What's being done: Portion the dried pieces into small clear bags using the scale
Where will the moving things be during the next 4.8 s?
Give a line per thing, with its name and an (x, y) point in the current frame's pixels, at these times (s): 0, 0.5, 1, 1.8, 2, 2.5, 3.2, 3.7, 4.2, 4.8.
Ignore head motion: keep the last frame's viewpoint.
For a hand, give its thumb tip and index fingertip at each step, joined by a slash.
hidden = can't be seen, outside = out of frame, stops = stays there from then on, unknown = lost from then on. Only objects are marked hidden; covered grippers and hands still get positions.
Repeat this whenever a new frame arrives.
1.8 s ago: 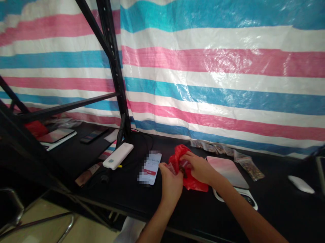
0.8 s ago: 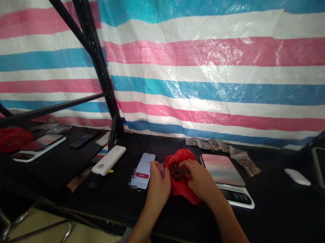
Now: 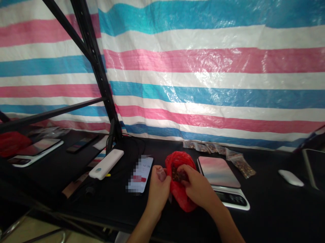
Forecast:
small clear zip bag: (163, 177) (166, 176) (168, 176) (162, 175) (164, 174) (165, 171) (162, 173) (164, 173) (160, 174) (164, 173)
small clear scoop cup: (181, 175) (180, 168) (175, 173) (184, 170) (183, 168) (182, 168) (180, 175) (180, 174) (180, 167) (173, 169)
left hand: (170, 175)/(164, 171) (164, 177)/(161, 158) (173, 179)/(166, 160) (164, 169)/(161, 162) (171, 169)/(165, 161) (171, 168)/(173, 160) (166, 170)/(169, 161) (172, 168)/(170, 161) (167, 167)/(159, 160) (168, 171)/(166, 167)
right hand: (187, 184)/(178, 175) (184, 173)/(179, 165) (181, 178)/(169, 174) (190, 171)/(178, 167) (187, 168)/(178, 164) (185, 169)/(177, 164) (184, 177)/(178, 171) (183, 178)/(175, 171) (180, 170)/(178, 164) (177, 174)/(169, 166)

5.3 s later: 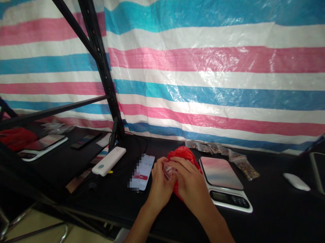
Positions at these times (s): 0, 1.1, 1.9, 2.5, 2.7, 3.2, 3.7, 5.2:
red plastic bag of dried pieces: (183, 169) (183, 169) (189, 179) (187, 179) (187, 179) (187, 179) (187, 179) (180, 175)
small clear zip bag: (168, 172) hidden (167, 180) (164, 174) (164, 173) (169, 175) (167, 176) (163, 175)
small clear scoop cup: (172, 168) (183, 173) (184, 171) (185, 170) (183, 163) (173, 170) (189, 167) (181, 166)
right hand: (178, 171)/(165, 164) (186, 176)/(181, 171) (190, 181)/(180, 169) (190, 176)/(181, 165) (187, 167)/(182, 159) (183, 173)/(167, 166) (195, 170)/(184, 164) (188, 173)/(181, 165)

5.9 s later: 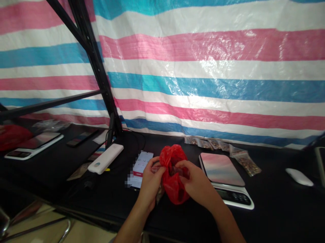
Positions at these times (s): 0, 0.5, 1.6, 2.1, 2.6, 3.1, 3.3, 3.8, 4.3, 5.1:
red plastic bag of dried pieces: (174, 173) (172, 171) (176, 168) (176, 168) (179, 175) (185, 174) (184, 173) (176, 170) (175, 169) (173, 161)
small clear zip bag: (158, 182) (157, 184) (166, 169) (161, 167) (162, 169) (168, 171) (169, 176) (165, 176) (166, 176) (169, 167)
small clear scoop cup: (179, 171) (177, 169) (169, 164) (182, 153) (183, 166) (192, 166) (190, 165) (183, 165) (181, 165) (172, 162)
left hand: (168, 166)/(163, 158) (166, 166)/(162, 159) (172, 168)/(164, 152) (168, 165)/(157, 151) (171, 170)/(163, 158) (172, 172)/(171, 169) (175, 173)/(173, 168) (169, 169)/(167, 164) (168, 170)/(167, 165) (176, 169)/(169, 153)
right hand: (183, 177)/(175, 169) (181, 176)/(172, 167) (177, 168)/(164, 163) (186, 158)/(177, 151) (190, 172)/(178, 165) (200, 170)/(188, 162) (196, 168)/(185, 161) (184, 168)/(178, 160) (185, 169)/(178, 163) (180, 163)/(168, 162)

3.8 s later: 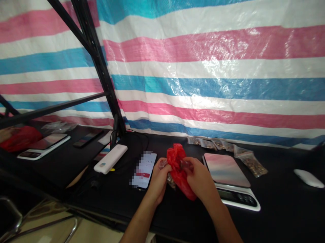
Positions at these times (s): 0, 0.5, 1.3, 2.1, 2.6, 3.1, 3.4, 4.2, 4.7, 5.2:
red plastic bag of dried pieces: (179, 170) (179, 169) (176, 162) (176, 162) (180, 170) (182, 167) (180, 166) (178, 165) (178, 164) (183, 165)
small clear zip bag: (169, 176) (170, 176) (172, 167) (164, 174) (167, 184) (171, 187) (170, 185) (168, 184) (168, 184) (166, 171)
small clear scoop cup: (186, 165) (184, 166) (175, 162) (185, 166) (189, 173) (186, 169) (188, 165) (184, 170) (185, 164) (189, 156)
left hand: (172, 169)/(170, 165) (172, 170)/(171, 165) (180, 169)/(172, 153) (172, 172)/(162, 159) (173, 177)/(170, 166) (176, 178)/(175, 172) (174, 174)/(171, 170) (172, 172)/(170, 169) (174, 172)/(171, 171) (175, 167)/(170, 161)
right hand: (188, 168)/(181, 160) (189, 170)/(181, 163) (183, 163)/(172, 163) (189, 169)/(181, 164) (195, 180)/(181, 171) (192, 178)/(180, 167) (191, 172)/(181, 161) (187, 175)/(176, 167) (185, 168)/(180, 159) (190, 159)/(189, 150)

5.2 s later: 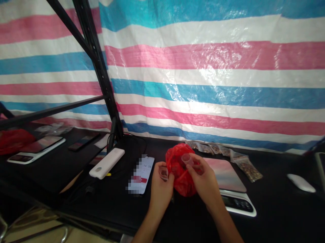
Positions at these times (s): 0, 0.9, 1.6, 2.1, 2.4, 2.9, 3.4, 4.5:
red plastic bag of dried pieces: (181, 169) (180, 172) (187, 176) (184, 176) (180, 176) (180, 176) (183, 177) (182, 169)
small clear zip bag: (165, 175) (164, 176) (174, 187) (164, 185) (157, 178) (161, 185) (162, 183) (165, 176)
small clear scoop cup: (187, 160) (188, 163) (190, 167) (193, 169) (186, 181) (186, 183) (187, 180) (189, 170)
left hand: (173, 172)/(169, 165) (174, 176)/(166, 163) (181, 179)/(177, 165) (174, 174)/(164, 162) (166, 168)/(156, 162) (170, 183)/(163, 166) (170, 186)/(167, 166) (174, 176)/(167, 161)
right hand: (188, 163)/(187, 155) (193, 167)/(183, 159) (198, 174)/(185, 166) (201, 178)/(187, 166) (193, 187)/(180, 179) (194, 190)/(180, 183) (192, 185)/(182, 177) (192, 175)/(185, 165)

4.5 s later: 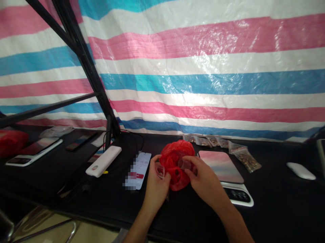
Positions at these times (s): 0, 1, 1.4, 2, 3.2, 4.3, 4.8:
red plastic bag of dried pieces: (177, 164) (172, 158) stops
small clear zip bag: (160, 171) (164, 173) (163, 171) (183, 159) (218, 164) (218, 164) (197, 170)
small clear scoop cup: (185, 164) (177, 159) (176, 159) hidden (177, 158) stops
left hand: (169, 171)/(162, 157) (167, 169)/(158, 152) (165, 171)/(158, 153) (173, 171)/(168, 157) (177, 183)/(188, 190) (189, 189)/(201, 196) (193, 172)/(193, 164)
right hand: (188, 169)/(181, 160) (181, 161)/(175, 151) (167, 174)/(161, 172) (196, 158)/(192, 156) (253, 163)/(244, 159) (231, 159)/(229, 158) (202, 158)/(199, 157)

